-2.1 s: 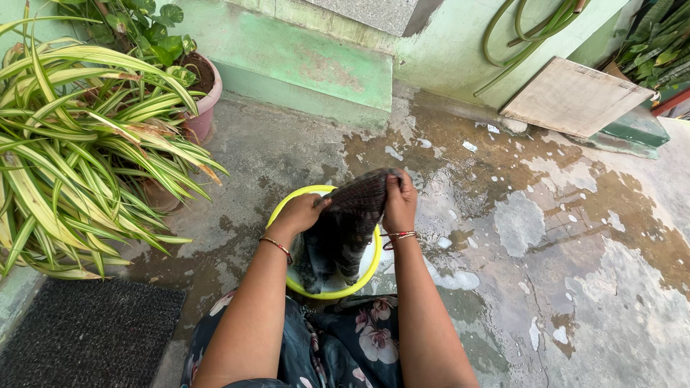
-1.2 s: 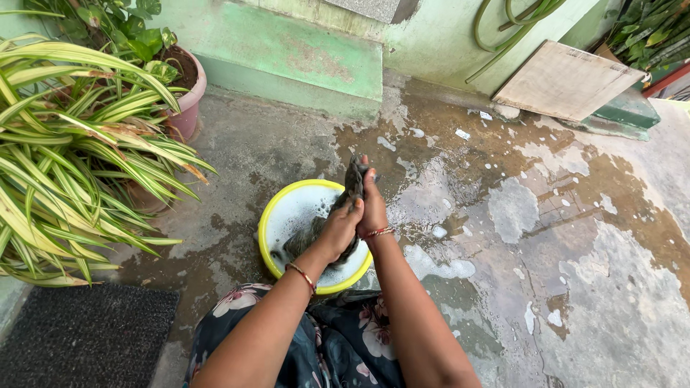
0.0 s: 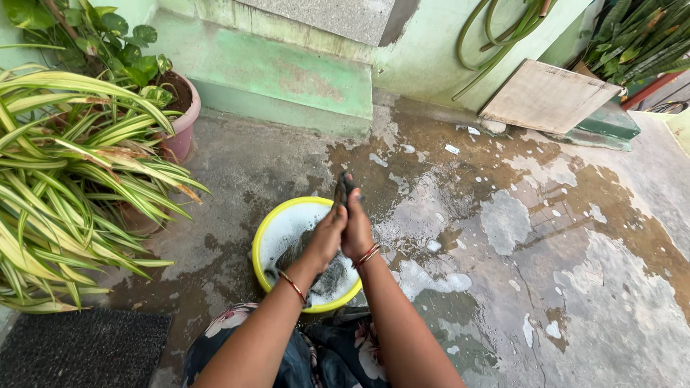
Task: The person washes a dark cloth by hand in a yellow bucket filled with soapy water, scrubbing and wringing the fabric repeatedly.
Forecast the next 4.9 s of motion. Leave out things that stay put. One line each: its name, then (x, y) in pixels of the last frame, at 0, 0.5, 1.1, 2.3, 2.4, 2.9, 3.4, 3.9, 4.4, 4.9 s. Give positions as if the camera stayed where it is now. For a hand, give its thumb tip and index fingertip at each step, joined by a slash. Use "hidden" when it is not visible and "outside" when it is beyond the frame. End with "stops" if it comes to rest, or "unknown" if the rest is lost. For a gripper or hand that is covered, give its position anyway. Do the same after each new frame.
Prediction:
dark wet cloth: (336, 221) (340, 229) (326, 236) (345, 217) (339, 244) (338, 238) (331, 242) (339, 240) (345, 234) (350, 231)
left hand: (341, 208)/(347, 200) (343, 208)/(354, 203) (319, 193)/(336, 190) (354, 222)/(358, 209) (344, 211)/(354, 203) (337, 206)/(350, 203) (329, 200)/(343, 197) (333, 199)/(345, 202) (328, 237)/(321, 203) (329, 225)/(328, 217)
right hand: (355, 191)/(336, 183) (360, 191)/(336, 196) (342, 208)/(333, 193) (368, 191)/(344, 187) (363, 199)/(340, 202) (365, 198)/(339, 192) (353, 201)/(333, 194) (346, 219)/(349, 182) (365, 196)/(367, 185) (376, 191)/(380, 179)

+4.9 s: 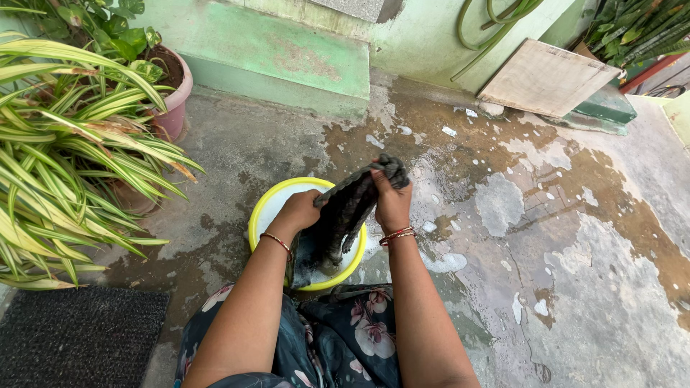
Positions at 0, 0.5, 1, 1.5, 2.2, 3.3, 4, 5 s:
dark wet cloth: (345, 212) (344, 205) (328, 220) (337, 214) (338, 219) (317, 224) (323, 218) (328, 222)
left hand: (325, 206)/(323, 199) (317, 169)/(317, 169) (331, 183)/(340, 186) (325, 181)/(322, 196) (331, 205)/(314, 219) (312, 178)/(331, 187) (323, 185)/(333, 186) (337, 188)/(343, 188)
right hand: (372, 171)/(376, 160) (378, 165)/(382, 158) (341, 170)/(333, 171) (363, 170)/(362, 163) (355, 172)/(364, 170) (329, 182)/(318, 181) (335, 175)/(324, 173) (346, 172)/(334, 167)

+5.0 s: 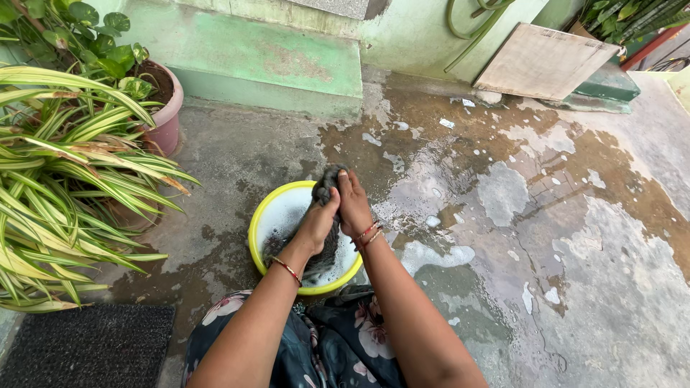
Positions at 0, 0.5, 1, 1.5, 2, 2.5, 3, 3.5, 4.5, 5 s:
left hand: (334, 189)/(340, 189) (329, 185)/(342, 190) (331, 188)/(336, 203) (333, 190)/(313, 187) (296, 209)/(291, 197) (317, 193)/(310, 184) (325, 201)/(310, 209) (312, 177)/(313, 190) (329, 181)/(344, 190) (335, 194)/(342, 187)
right hand: (342, 173)/(329, 168) (339, 175)/(330, 171) (347, 172)/(337, 161) (332, 192)/(341, 185) (340, 185)/(343, 181) (355, 169)/(365, 172) (352, 170)/(368, 170) (331, 183)/(344, 188) (330, 184)/(319, 189) (336, 186)/(331, 171)

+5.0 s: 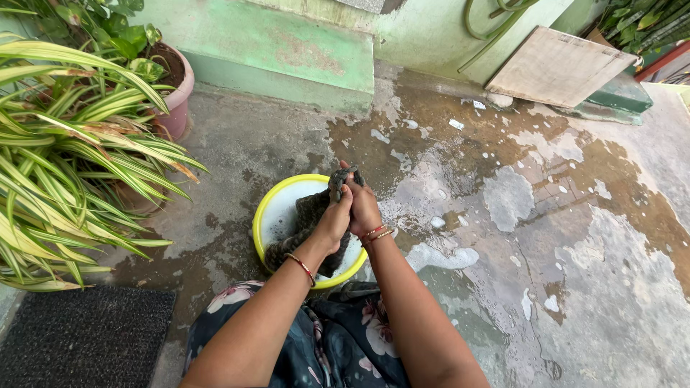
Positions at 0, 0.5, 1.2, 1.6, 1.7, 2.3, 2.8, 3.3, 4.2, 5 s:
dark wet cloth: (321, 218) (330, 222) (326, 223) (326, 229) (323, 232) (298, 213) (297, 212) (296, 221) (318, 189) (331, 208)
left hand: (342, 187)/(349, 180) (331, 174)/(344, 176) (336, 174)/(325, 164) (338, 174)/(327, 163) (338, 172)/(327, 160) (346, 164)/(340, 152) (345, 167)/(338, 155) (348, 165)/(339, 153) (341, 205)/(327, 197) (319, 174)/(307, 164)
right hand: (343, 179)/(338, 163) (339, 181)/(334, 163) (337, 193)/(335, 192) (340, 198)/(341, 190) (342, 204)/(339, 194) (309, 240)/(305, 222) (319, 224)/(311, 208) (308, 213)/(306, 199) (347, 153)/(360, 128) (357, 176)/(366, 174)

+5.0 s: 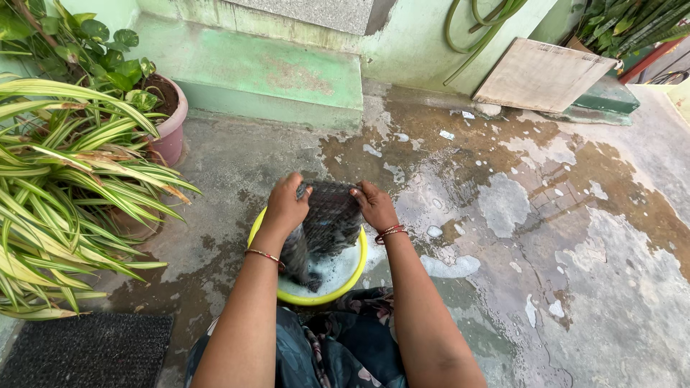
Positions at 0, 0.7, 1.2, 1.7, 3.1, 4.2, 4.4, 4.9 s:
left hand: (312, 188)/(301, 179) (328, 196)/(321, 194) (313, 178)/(315, 182) (349, 192)/(346, 191) (344, 198)/(340, 218) (315, 174)/(332, 188) (353, 199)/(350, 208) (350, 197)/(351, 219)
right hand: (350, 189)/(359, 187) (349, 176)/(356, 165) (336, 194)/(332, 196) (340, 174)/(331, 170) (343, 181)/(331, 177) (327, 190)/(316, 183) (352, 181)/(340, 178) (355, 177)/(345, 173)

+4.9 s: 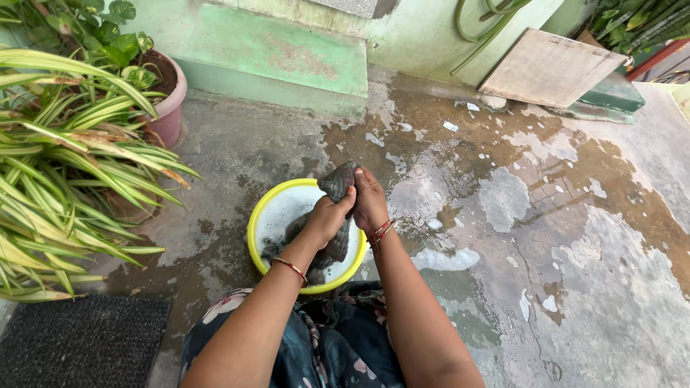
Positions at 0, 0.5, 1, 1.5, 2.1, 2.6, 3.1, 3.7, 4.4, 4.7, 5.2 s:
dark wet cloth: (332, 216) (332, 217) (332, 221) (330, 218) (324, 211) (316, 212) (315, 213) (317, 223) (326, 213) stops
left hand: (352, 188)/(352, 209) (353, 190)/(358, 200) (344, 182)/(353, 187) (328, 174)/(347, 184) (323, 165)/(341, 171) (315, 152)/(325, 154) (293, 154)/(321, 166) (314, 162)/(325, 180) (351, 188)/(344, 181) (339, 208)/(331, 185) (332, 197)/(329, 191)
right hand: (357, 167)/(347, 162) (358, 168)/(346, 161) (354, 171)/(345, 166) (349, 173)/(341, 170) (340, 177)/(338, 171) (332, 180)/(320, 172) (326, 186)/(320, 171) (325, 186)/(319, 171) (344, 185)/(337, 170) (353, 175)/(344, 162) (370, 169)/(361, 158)

